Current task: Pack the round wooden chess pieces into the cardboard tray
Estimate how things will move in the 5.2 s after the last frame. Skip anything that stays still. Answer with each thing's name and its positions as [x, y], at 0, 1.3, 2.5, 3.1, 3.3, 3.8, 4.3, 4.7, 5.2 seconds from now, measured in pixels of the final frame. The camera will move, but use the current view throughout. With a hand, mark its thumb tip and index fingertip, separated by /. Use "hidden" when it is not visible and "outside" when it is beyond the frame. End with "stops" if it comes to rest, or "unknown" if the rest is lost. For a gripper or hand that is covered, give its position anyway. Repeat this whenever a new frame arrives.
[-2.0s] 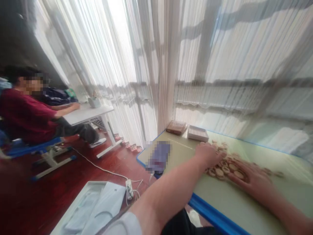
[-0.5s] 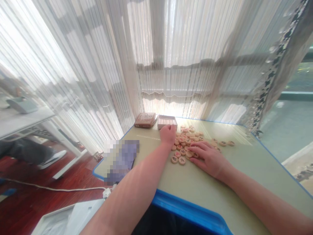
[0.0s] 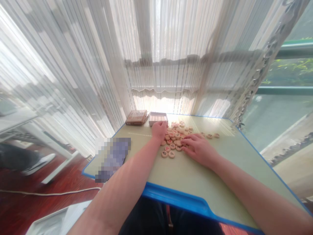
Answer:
shallow cardboard tray: [158, 118] [158, 118] [158, 118] [160, 118] [160, 112] [183, 119] [191, 136] [191, 149] [185, 171]
left hand: [166, 123]/[169, 128] [168, 124]/[169, 130] [163, 125]/[162, 117] [157, 124]/[158, 123] [158, 120]/[159, 120] [175, 128]/[176, 127] [174, 133]/[176, 136] [174, 135]/[178, 139] [165, 128]/[169, 129]
right hand: [184, 148]/[181, 144] [184, 148]/[180, 140] [175, 155]/[171, 145] [187, 139]/[184, 140] [186, 141]/[183, 139] [203, 128]/[204, 122] [204, 127]/[205, 120] [201, 137]/[195, 133] [194, 154]/[191, 157]

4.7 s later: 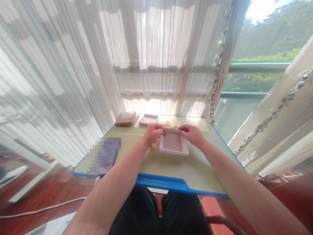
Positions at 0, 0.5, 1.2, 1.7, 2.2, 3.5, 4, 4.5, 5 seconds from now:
shallow cardboard tray: [174, 142] [169, 162] [171, 160] stops
left hand: [160, 132]/[163, 134] [153, 127]/[156, 127] [158, 129]/[161, 126] [153, 128]/[156, 126] [163, 132]/[165, 132] [166, 129]/[166, 126] [162, 130]/[162, 129] [161, 127]/[161, 125] [173, 135]/[173, 131]
right hand: [182, 133]/[178, 130] [177, 147]/[174, 150] [175, 137]/[174, 136] [175, 138]/[174, 137] [176, 137]/[174, 136] [177, 133]/[173, 134] [175, 135]/[174, 138] [176, 134]/[175, 135] [174, 136]/[171, 132]

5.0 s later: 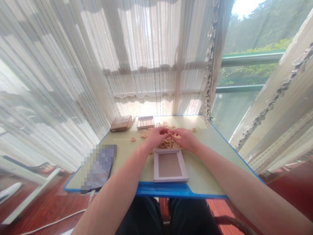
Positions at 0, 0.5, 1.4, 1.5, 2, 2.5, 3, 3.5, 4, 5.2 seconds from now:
round wooden chess piece: [169, 133] [171, 138] [166, 156] [166, 155] stops
left hand: [171, 136]/[171, 132] [163, 139]/[158, 139] [164, 150]/[159, 152] [164, 150]/[159, 152] [165, 150]/[159, 153] [165, 150]/[160, 153] [164, 148]/[159, 151] [155, 132]/[154, 131] [152, 133]/[153, 133] [156, 130]/[156, 129]
right hand: [172, 137]/[169, 133] [170, 141]/[170, 138] [167, 159]/[166, 157] [167, 158]/[165, 156] [166, 156]/[166, 156] [166, 155]/[167, 155] [166, 155]/[166, 155] [171, 148]/[170, 148] [170, 148]/[172, 150] [168, 147]/[171, 148]

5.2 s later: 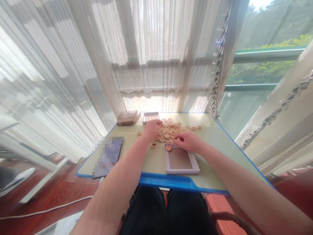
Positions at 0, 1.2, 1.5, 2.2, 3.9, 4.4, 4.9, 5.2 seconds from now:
round wooden chess piece: [160, 124] [173, 154] [172, 154] [167, 153] [171, 152] stops
left hand: [162, 125]/[162, 124] [167, 139]/[167, 141] [167, 140]/[167, 142] [167, 140]/[169, 142] [167, 128]/[166, 130] [166, 130]/[168, 131] [168, 131]/[168, 129] [169, 131]/[166, 134]
right hand: [174, 142]/[176, 144] [176, 156]/[177, 153] [176, 154]/[178, 153] [173, 154]/[173, 153] [181, 127]/[180, 130] [185, 129]/[186, 131] stops

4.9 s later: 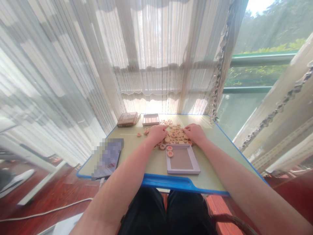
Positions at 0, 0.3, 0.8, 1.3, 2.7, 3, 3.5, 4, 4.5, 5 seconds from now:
shallow cardboard tray: [182, 159] [182, 159] [182, 159] [180, 154] [178, 149] stops
left hand: [167, 131]/[166, 130] [168, 131]/[165, 134] [168, 132]/[167, 131] [166, 127]/[168, 126] [162, 128]/[165, 127] [163, 132]/[165, 133] [165, 131]/[165, 135] stops
right hand: [185, 128]/[185, 130] [185, 128]/[186, 129] [183, 129]/[184, 130] [177, 142]/[175, 142] [170, 139]/[171, 138] [169, 139]/[171, 139] [171, 138]/[172, 139] [175, 140]/[170, 141] [175, 141]/[170, 141] [175, 142]/[173, 146]

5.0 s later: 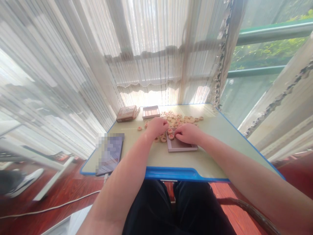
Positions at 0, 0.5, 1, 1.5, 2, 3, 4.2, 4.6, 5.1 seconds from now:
left hand: [166, 125]/[165, 129] [166, 125]/[166, 128] [166, 125]/[166, 128] [166, 125]/[167, 128] [165, 124]/[166, 127] [166, 125]/[167, 126] [164, 121]/[163, 125] [154, 121]/[157, 118] [152, 124]/[155, 120]
right hand: [178, 134]/[176, 138] [177, 135]/[174, 138] [177, 134]/[171, 134] [176, 132]/[172, 133] [185, 120]/[183, 118] [188, 121]/[185, 120] [186, 117]/[184, 116] [187, 119]/[185, 120] [186, 123]/[180, 127]

